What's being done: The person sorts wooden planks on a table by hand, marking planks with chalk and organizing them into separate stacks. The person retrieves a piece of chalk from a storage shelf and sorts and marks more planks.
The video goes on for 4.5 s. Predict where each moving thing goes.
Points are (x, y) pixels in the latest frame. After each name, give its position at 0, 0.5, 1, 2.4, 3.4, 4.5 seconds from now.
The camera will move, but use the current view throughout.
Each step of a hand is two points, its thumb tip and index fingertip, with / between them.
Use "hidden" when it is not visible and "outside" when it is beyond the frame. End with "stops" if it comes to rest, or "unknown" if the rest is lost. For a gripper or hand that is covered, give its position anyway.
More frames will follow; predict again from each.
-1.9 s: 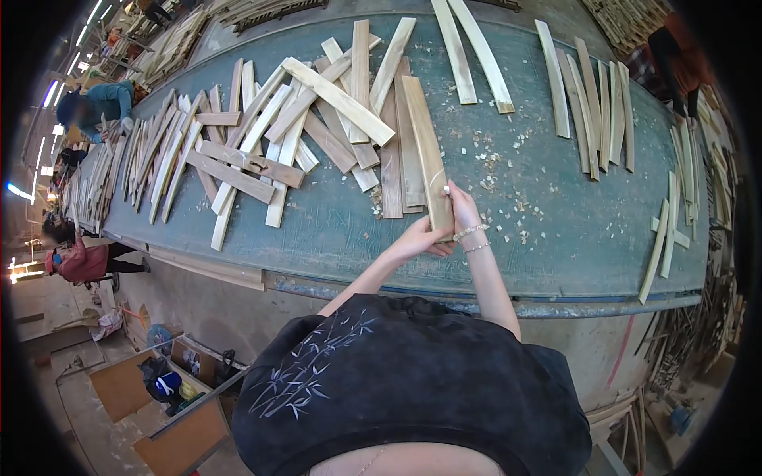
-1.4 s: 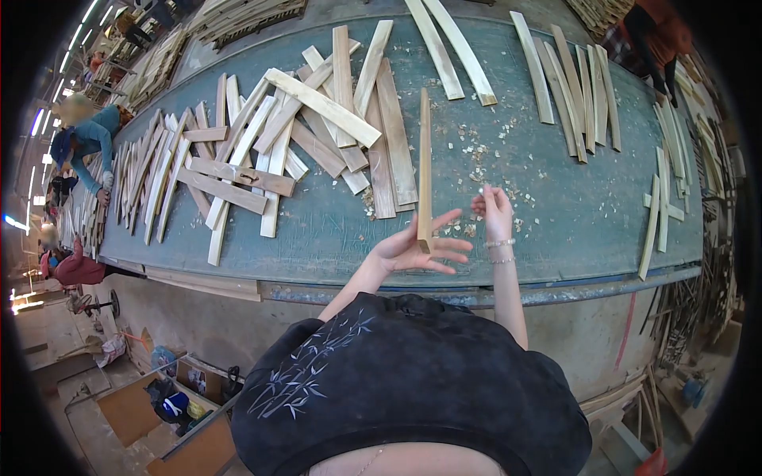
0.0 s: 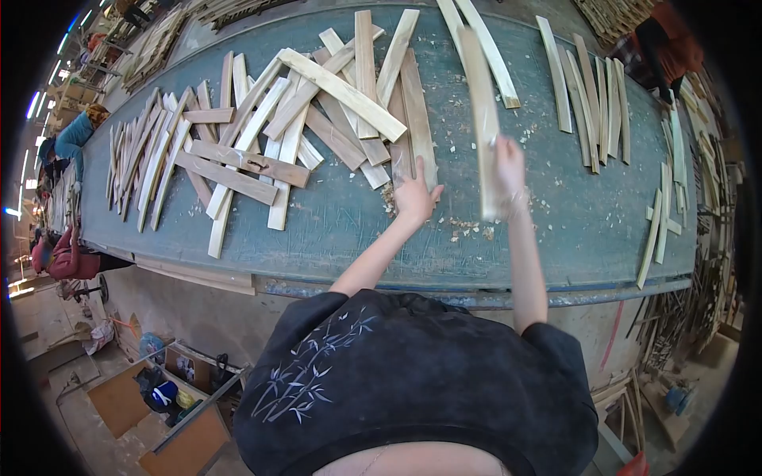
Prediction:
tan wooden plank: (483, 119) (495, 49) stops
brown wooden plank: (418, 119) (416, 157) (408, 168) (536, 241) hidden hidden
wide cream plank: (343, 93) (343, 93) (343, 93) (339, 105) (350, 168) (493, 147)
left hand: (435, 187)/(414, 157) (418, 209)/(444, 211) (421, 227)/(426, 227) (371, 151)/(384, 158) (356, 217)/(378, 222) (362, 190)/(356, 178)
right hand: (500, 137)/(492, 146) (469, 146)/(460, 162) (412, 191)/(420, 192) (528, 265)/(521, 259) (415, 201)/(401, 200) (501, 204)/(500, 214)

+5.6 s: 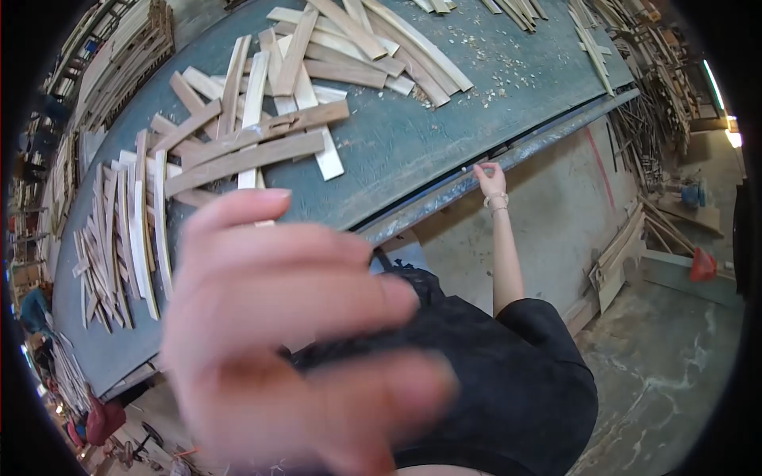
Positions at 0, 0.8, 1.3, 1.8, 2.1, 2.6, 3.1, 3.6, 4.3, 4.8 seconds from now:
brown plank with cracked knot: (268, 131) (268, 131) (268, 131) (268, 131) (240, 141) (339, 63) (277, 68) (253, 104) (256, 110) (234, 86)
grey-brown wooden plank: (244, 163) (244, 163) (244, 163) (244, 163) (244, 163) (244, 163) (241, 236) (216, 271) hidden hidden
left hand: (375, 450)/(370, 314) (278, 318)/(280, 305) (303, 361)/(306, 351) (313, 342)/(318, 335) (325, 307)/(329, 304) (216, 88)/(211, 82) (212, 211)/(206, 194) (209, 276)/(201, 259) (152, 228)/(136, 220) (208, 227)/(207, 220)
right hand: (477, 166)/(482, 169) (417, 280)/(403, 291) (426, 287)/(425, 286) (325, 139)/(328, 119) (299, 141)/(303, 110) (371, 108)/(392, 89) (287, 103)/(301, 74) (250, 127)/(259, 100) (271, 168)/(272, 140) (264, 118)/(261, 99)

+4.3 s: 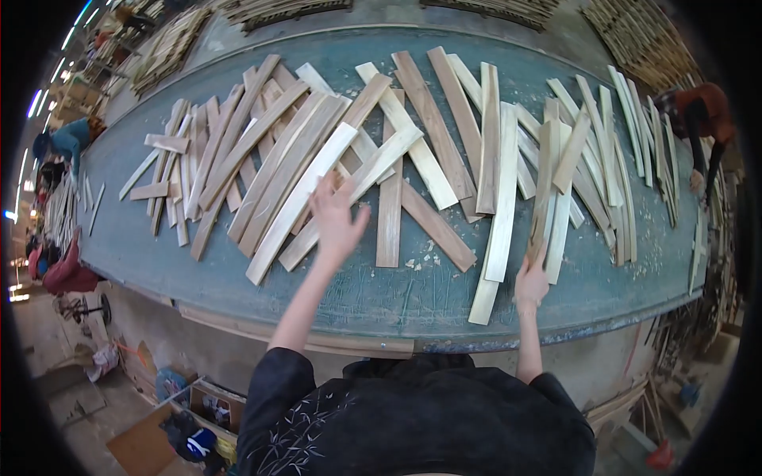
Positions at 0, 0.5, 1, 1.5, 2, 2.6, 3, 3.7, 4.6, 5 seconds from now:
brown plank with cracked knot: (544, 190) (522, 138) (486, 163) (368, 155) hidden hidden hidden hidden hidden hidden
reddish wooden plank: (431, 220) (417, 229) (328, 214) hidden hidden hidden hidden hidden hidden hidden
pale curved plank: (488, 286) (488, 286) (488, 286) (488, 286) (504, 215) (612, 181) (631, 185) (627, 172) (565, 146) (611, 180)
bunch of wooden planks: (274, 161) (274, 161) (274, 161) (277, 166) (288, 169) (304, 159) stops
left hand: (363, 206)/(347, 180) (442, 262)/(441, 252) (322, 281)/(315, 279) (357, 186)/(343, 167) (382, 175)/(385, 150) (525, 180)/(523, 157) (572, 200)/(577, 189) (545, 191)/(546, 181) (480, 159)/(482, 150) (517, 193)/(519, 186)
right hand: (530, 253)/(550, 235) (538, 198)/(547, 180) (482, 234)/(498, 213) (357, 243)/(374, 221) (467, 250)/(498, 235) (618, 250)/(628, 234) (636, 208)/(644, 209) (633, 194)/(636, 197) (584, 198)/(584, 202) (620, 202)/(623, 202)

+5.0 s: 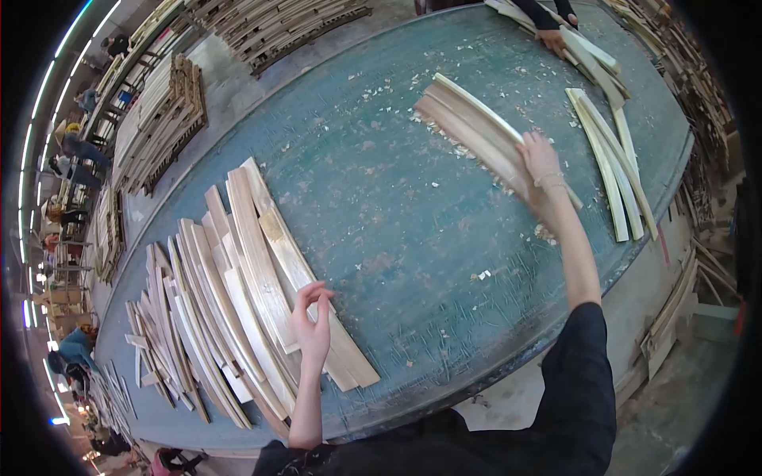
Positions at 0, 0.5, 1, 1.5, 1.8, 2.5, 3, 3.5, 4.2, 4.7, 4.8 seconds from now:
pale curved plank: (500, 125) (319, 271) (318, 269) (289, 243) (285, 235) (183, 322) hidden hidden hidden hidden hidden
bunch of wooden planks: (244, 297) (257, 300) (237, 314) (243, 311) (238, 306) (194, 348) (145, 365) (143, 374) stops
pale tan wooden plank: hidden hidden hidden hidden hidden hidden (202, 325) (202, 325) (183, 342) (163, 353) (162, 352)
left hand: (322, 296)/(321, 285) (336, 251)/(335, 242) (323, 271)/(319, 256) (299, 239)/(304, 230) (297, 237)/(299, 230) (192, 330)/(194, 325) (140, 368)/(139, 367) (154, 420)/(150, 417) (157, 420)/(154, 416) (152, 418)/(147, 417) (153, 417)/(147, 417)
right hand: (522, 147)/(527, 142) (333, 287)/(340, 282) (318, 281)/(333, 265) (280, 287)/(316, 280) (281, 278)/(318, 270) (189, 353)/(201, 354) (142, 383)/(153, 384) (203, 340)/(214, 343) (171, 342)/(177, 340) (156, 352)/(158, 350) (156, 352)/(157, 350)

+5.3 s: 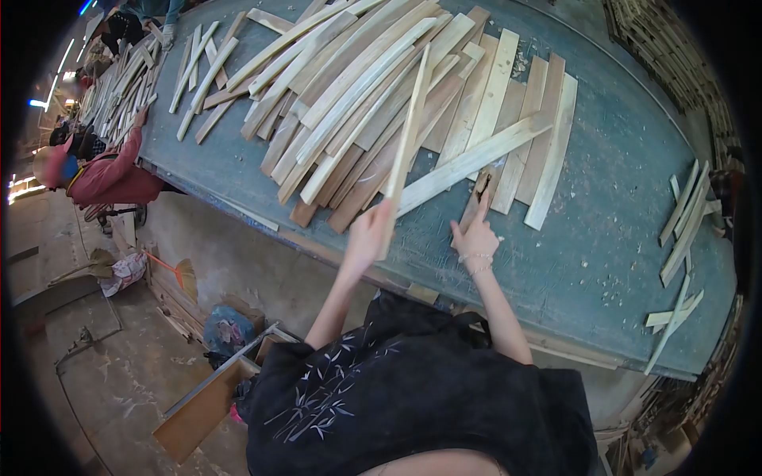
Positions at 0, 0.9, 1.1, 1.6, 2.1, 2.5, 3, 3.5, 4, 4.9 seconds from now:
brown plank with cracked knot: (488, 176) (493, 188) (514, 206) (604, 124) (591, 137) stops
whitish plank with rough end: (474, 163) (474, 163) (474, 163) (454, 119) (476, 168) (527, 217) (596, 311) (603, 320) (607, 304) (607, 304)
light tan plank: (405, 149) (478, 206) (499, 209) (617, 123) (613, 136) stops
brown chalk-marked plank: hidden (436, 184) (497, 191) (525, 134) stops
beige wooden plank: (468, 101) (468, 101) (468, 101) (468, 101) (468, 101) (459, 105) (641, 134) (674, 164) (674, 164) (646, 119)
cream wooden plank: (493, 95) (493, 95) (493, 95) (493, 95) (493, 95) (493, 95) (493, 95) (469, 101) (505, 166) (638, 128)
left hand: (391, 204)/(391, 213) (426, 271)/(415, 227) (475, 274)/(469, 238) (424, 195)/(423, 170) (472, 228)/(461, 224) (469, 188)/(458, 171) (640, 211)/(629, 174) (500, 167)/(502, 162) (559, 281)/(538, 265) (542, 217)/(533, 181)
right hand: (455, 224)/(492, 195) (461, 239)/(454, 241) (486, 244)/(477, 242) (592, 164)/(617, 168) (491, 209)/(478, 214) (564, 280)/(533, 258) (583, 366)/(588, 354) (582, 374)/(601, 360) (591, 269)/(577, 257) (651, 171)/(655, 169)

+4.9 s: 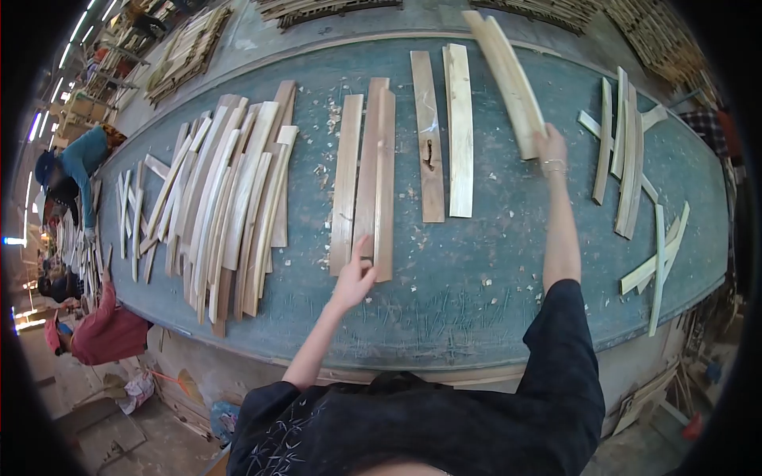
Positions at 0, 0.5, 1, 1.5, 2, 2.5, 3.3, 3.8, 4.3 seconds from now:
whitish plank with rough end: (554, 300) (554, 300) (545, 306) (530, 333) (507, 312) (494, 311) (508, 324) stops
beige wooden plank: (500, 77) (460, 92) stops
cream wooden plank: (520, 89) (501, 147) (559, 292) (555, 320) (548, 315) (537, 322) stops
pale tan wooden plank: (385, 184) (397, 177) (382, 265) (438, 303) (524, 284) (504, 307) (495, 331) (488, 331) (504, 312)
thin pale curved plank: (658, 268) (658, 268) (658, 268) (658, 268) (658, 268) (649, 282) (622, 311) (565, 320) (535, 331)
left hand: (385, 269)/(365, 236) (404, 266)/(391, 232) (356, 324)/(390, 331) (411, 386)/(431, 382) (517, 370)/(517, 342) (513, 362)/(500, 346) (493, 384)/(516, 376) (492, 390)/(503, 375) (510, 360)/(492, 340)
right hand: (534, 132)/(543, 126) (524, 167)/(482, 173) (539, 350)/(564, 346) (520, 374)/(517, 374) (633, 308)/(641, 306) (650, 300)/(646, 299) (611, 326)/(607, 326) (548, 353)/(556, 342) (535, 362)/(534, 346)

